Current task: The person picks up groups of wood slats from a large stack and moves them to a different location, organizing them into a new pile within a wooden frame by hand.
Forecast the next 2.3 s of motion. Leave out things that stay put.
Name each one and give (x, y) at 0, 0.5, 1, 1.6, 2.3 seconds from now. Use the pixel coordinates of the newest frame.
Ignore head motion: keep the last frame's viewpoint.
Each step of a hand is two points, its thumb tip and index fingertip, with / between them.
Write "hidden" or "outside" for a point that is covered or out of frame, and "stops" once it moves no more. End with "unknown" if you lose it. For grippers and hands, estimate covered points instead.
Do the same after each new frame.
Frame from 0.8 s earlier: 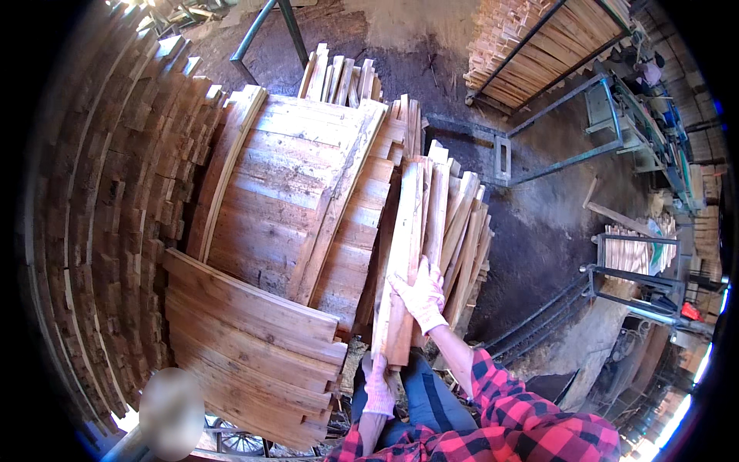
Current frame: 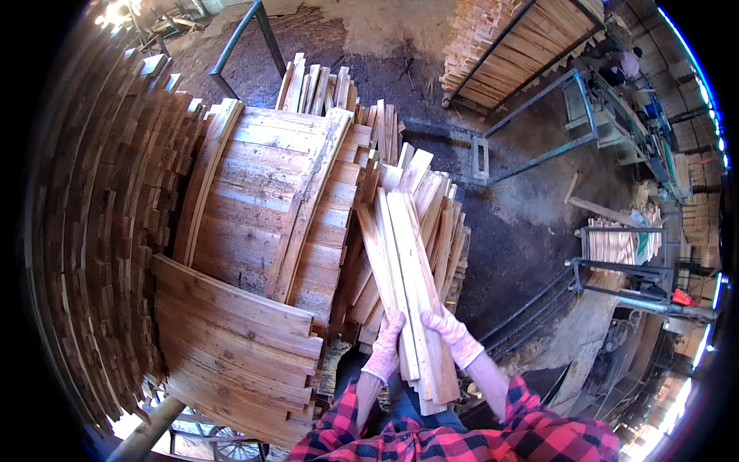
bundle of wood slats: (409, 295) (419, 284) (251, 222) (147, 404) (236, 355)
left hand: (390, 317)/(401, 311) (410, 336)/(387, 316) (292, 355)/(209, 249) (168, 390)/(153, 330) (208, 362)/(219, 341)
right hand: (424, 314)/(419, 299) (441, 368)/(439, 326) (334, 391)/(341, 277) (213, 430)/(155, 368) (215, 284)/(230, 266)

